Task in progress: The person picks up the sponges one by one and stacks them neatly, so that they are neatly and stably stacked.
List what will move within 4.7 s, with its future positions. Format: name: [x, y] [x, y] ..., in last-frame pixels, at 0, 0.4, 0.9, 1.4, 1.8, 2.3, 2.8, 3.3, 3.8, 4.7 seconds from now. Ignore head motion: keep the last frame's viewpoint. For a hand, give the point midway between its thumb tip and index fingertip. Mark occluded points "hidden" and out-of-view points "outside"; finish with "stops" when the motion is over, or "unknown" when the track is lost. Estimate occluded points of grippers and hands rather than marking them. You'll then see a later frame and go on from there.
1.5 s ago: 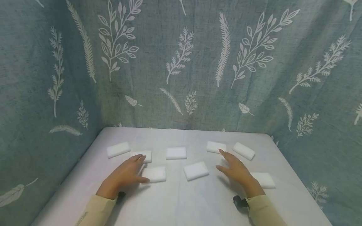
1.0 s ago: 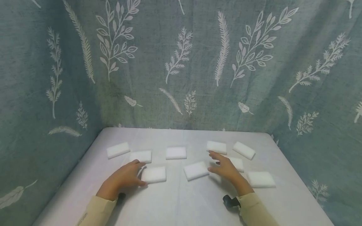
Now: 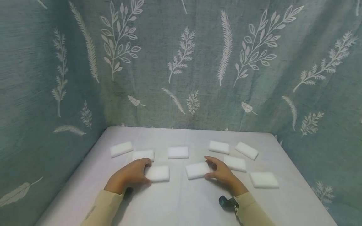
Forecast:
white rectangular sponge: [198, 170] [196, 169] [194, 170] [195, 172] [196, 173] [193, 175] stops
white rectangular sponge: [157, 173] [163, 170] [171, 165] [181, 164] [187, 164] [192, 164] [194, 165] [194, 166] stops
left hand: [148, 174] [152, 170] [159, 165] [170, 163] [176, 165] [181, 164] stops

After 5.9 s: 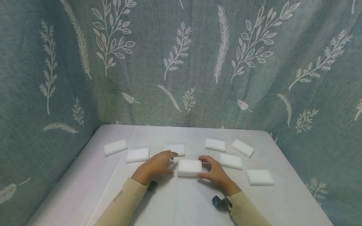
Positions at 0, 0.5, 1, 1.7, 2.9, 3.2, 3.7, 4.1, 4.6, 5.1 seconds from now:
white rectangular sponge: [175, 149] [175, 149] [175, 149] [174, 150] [175, 152] [176, 150] [180, 152] [183, 156] [186, 159] [189, 161]
left hand: [172, 163] [166, 152] [164, 149] [165, 149] [165, 152] [166, 151] [170, 153] [173, 156] [175, 160] [177, 162]

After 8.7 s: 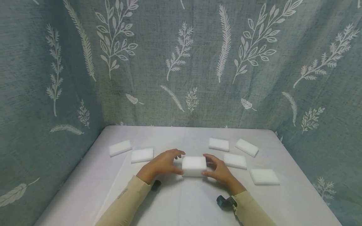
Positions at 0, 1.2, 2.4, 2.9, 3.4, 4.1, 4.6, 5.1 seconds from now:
white rectangular sponge: [143, 155] hidden [144, 155] [149, 152] [158, 150] [171, 152] [179, 153] [184, 155]
left hand: [180, 163] [150, 154] [140, 155] [144, 152] [153, 151] [167, 155] [174, 155] [179, 158]

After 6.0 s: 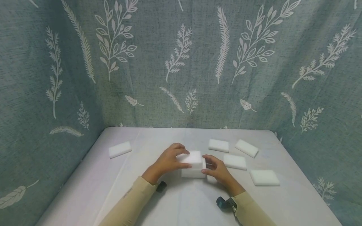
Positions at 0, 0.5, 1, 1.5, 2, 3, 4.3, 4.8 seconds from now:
left hand: [185, 160] [188, 162] [190, 163] [190, 163] [190, 163] [188, 163] [149, 152] [129, 148]

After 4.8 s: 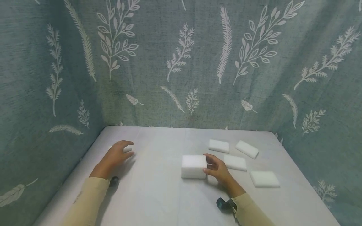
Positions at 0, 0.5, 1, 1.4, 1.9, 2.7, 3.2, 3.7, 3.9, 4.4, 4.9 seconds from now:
white rectangular sponge: [127, 149] [127, 149] [127, 149] [121, 148] [122, 148] [126, 148] [135, 146] [142, 146] [147, 146] [153, 148] [162, 152]
left hand: [130, 147] [121, 147] [112, 147] [110, 148] [111, 149] [117, 149] [127, 147] [135, 146] [139, 146] [145, 148] [154, 151]

